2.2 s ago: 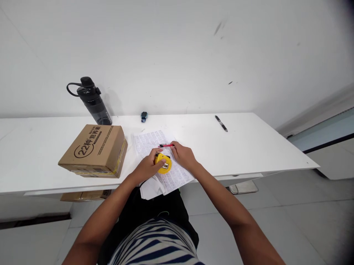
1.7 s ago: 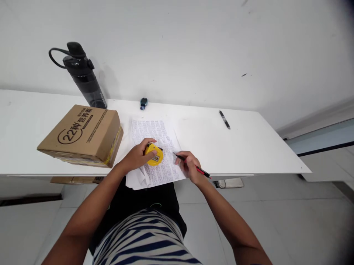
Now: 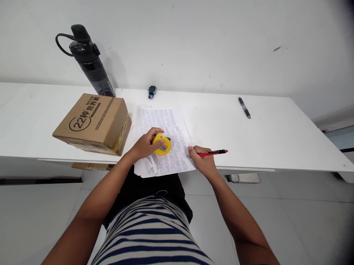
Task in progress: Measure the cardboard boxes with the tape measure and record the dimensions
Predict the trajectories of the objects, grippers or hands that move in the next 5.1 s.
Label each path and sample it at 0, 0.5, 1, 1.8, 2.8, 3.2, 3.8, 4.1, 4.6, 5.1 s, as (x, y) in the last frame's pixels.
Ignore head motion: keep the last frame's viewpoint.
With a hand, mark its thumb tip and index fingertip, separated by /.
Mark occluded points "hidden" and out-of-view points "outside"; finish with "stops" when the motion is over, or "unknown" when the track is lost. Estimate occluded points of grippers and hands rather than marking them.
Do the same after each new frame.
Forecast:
yellow tape measure: (162, 144) (162, 144) (162, 145) (161, 149) (135, 127) (117, 123) (50, 178) (60, 162) (106, 135) (108, 120)
red and black pen: (209, 153) (209, 154) (209, 153) (171, 125) stops
small printed cardboard box with yellow tape: (95, 124) (95, 124) (95, 124) (95, 124) (95, 124) (95, 124) (95, 124) (95, 124) (69, 140) hidden
left hand: (163, 141)/(163, 134) (163, 142)/(163, 134) (163, 141)/(163, 134) (155, 167)/(152, 133) (49, 119)/(48, 130) (48, 120)/(54, 133) (92, 91)/(94, 102) (90, 96)/(92, 106) (77, 109)/(96, 116) unknown
right hand: (189, 148)/(196, 160) (189, 148)/(195, 161) (191, 147)/(196, 159) (174, 150)/(182, 127) (134, 135)/(138, 111) (120, 134)/(123, 115) (36, 190)/(34, 162) (48, 175)/(51, 141) (107, 150)/(111, 124) (101, 125)/(124, 105)

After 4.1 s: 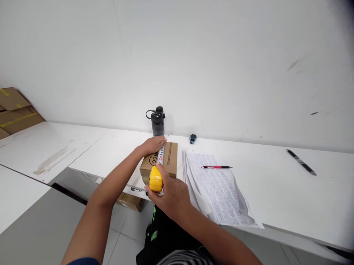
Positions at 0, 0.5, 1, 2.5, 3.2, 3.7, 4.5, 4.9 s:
yellow tape measure: (156, 179) (189, 166) (182, 155) (190, 170) (197, 173) (225, 198) (232, 197) (218, 189)
left hand: (167, 139)/(164, 144) (180, 149)/(178, 152) unknown
right hand: (148, 186)/(155, 164) (185, 177)/(196, 160) (183, 159)/(191, 147) (196, 179)/(191, 162) (201, 182)/(203, 160) (233, 207)/(255, 190) (248, 207)/(241, 195) (257, 196)/(250, 188)

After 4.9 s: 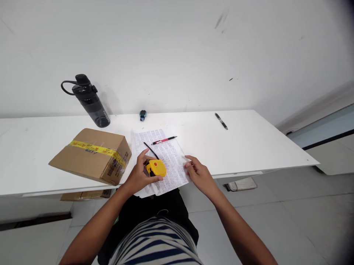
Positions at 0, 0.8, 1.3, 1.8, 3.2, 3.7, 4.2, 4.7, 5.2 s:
yellow tape measure: (157, 169) (155, 168) (154, 163) (155, 163) (155, 163) (155, 164) (154, 164) (150, 167) (139, 205)
red and black pen: (164, 140) (162, 140) (188, 178) (204, 169) (204, 169) (204, 169) (203, 168) (176, 164) (154, 178)
left hand: (161, 178)/(148, 149) (158, 177)/(150, 153) (157, 171)/(146, 149) (158, 172)/(148, 150) (158, 172)/(149, 151) (158, 172)/(150, 152) (157, 173)/(150, 153) (155, 175)/(140, 155) (140, 236)/(110, 179)
right hand: (187, 163)/(184, 157) (172, 140)/(171, 139) (177, 169)/(176, 167) (187, 164)/(197, 176) (187, 165)/(197, 175) (188, 164)/(199, 174) (187, 163)/(197, 174) (180, 161)/(183, 150) (143, 201)/(135, 189)

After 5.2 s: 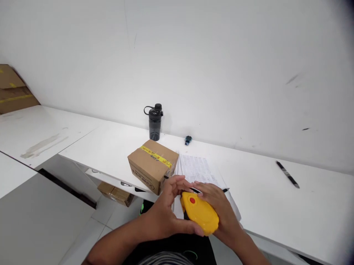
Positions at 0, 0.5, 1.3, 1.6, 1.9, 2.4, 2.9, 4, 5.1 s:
yellow tape measure: (199, 213) (199, 208) (183, 173) (180, 170) (180, 176) (149, 182) (148, 181) (135, 175) (186, 165)
small printed cardboard box with yellow tape: (153, 166) (153, 166) (153, 166) (153, 166) (153, 166) (153, 166) (153, 166) (153, 166) (143, 150)
left hand: (199, 240)/(183, 179) (140, 141)/(144, 138) (150, 140)/(148, 139) (153, 141)/(146, 148) (151, 135)/(143, 144) (175, 140)/(165, 143) (176, 141)/(165, 145) (174, 145)/(162, 146) (139, 153)/(137, 135)
right hand: (196, 213)/(195, 197) (197, 203)/(195, 194) (176, 177)/(181, 173) (173, 173)/(177, 172) (172, 184)/(177, 173) (142, 195)/(155, 167) (145, 193)/(152, 161) (120, 185)/(140, 164) (182, 165)/(196, 153)

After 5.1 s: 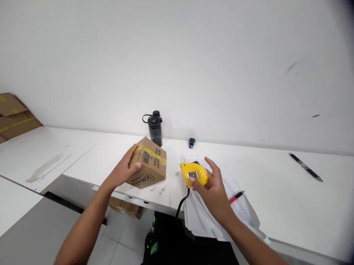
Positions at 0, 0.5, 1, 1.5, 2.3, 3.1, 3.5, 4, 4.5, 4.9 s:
yellow tape measure: (194, 174) (125, 160) (139, 158) (172, 166) (137, 147) (231, 202) (226, 199) (219, 186) stops
red and black pen: (235, 198) (235, 198) (235, 198) (235, 198) (235, 198) (257, 194) (274, 192) (264, 193) (274, 196) (281, 196)
small printed cardboard box with yellow tape: (147, 163) (143, 185) (146, 163) stops
left hand: (143, 168)/(139, 147) (121, 172)/(129, 164) (129, 167)/(131, 161) (129, 166)/(131, 160) (127, 167)/(120, 161) (233, 209)/(228, 196) (228, 205)/(222, 195) (222, 187)/(214, 185) (224, 190)/(215, 187) (225, 192)/(216, 182)
right hand: (190, 176)/(203, 159) (121, 162)/(119, 143) (139, 164)/(137, 152) (169, 171)/(168, 152) (134, 155)/(134, 135) (243, 199)/(233, 194) (254, 191)/(257, 184) (253, 188)/(250, 194) (280, 185)/(255, 193) (257, 189)/(254, 198)

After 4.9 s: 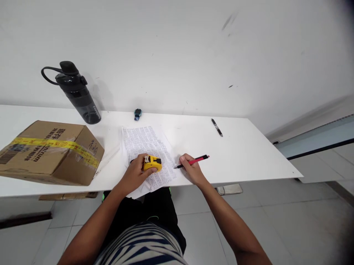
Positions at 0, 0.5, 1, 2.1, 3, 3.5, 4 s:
yellow tape measure: (152, 163) (152, 164) (152, 165) (153, 165) (150, 164) (106, 198) (124, 173)
red and black pen: (192, 161) (190, 163) (191, 164) (193, 164) (179, 161) (137, 158) (137, 158)
left hand: (155, 167)/(150, 158) (155, 169)/(151, 158) (156, 170)/(151, 158) (155, 169)/(150, 159) (151, 171)/(148, 161) (94, 219)/(88, 186) outside
right hand: (179, 158)/(178, 165) (175, 162)/(178, 171) (176, 161)/(179, 171) (178, 162)/(182, 172) (175, 156)/(175, 149) (107, 211)/(108, 183) (123, 184)/(123, 163)

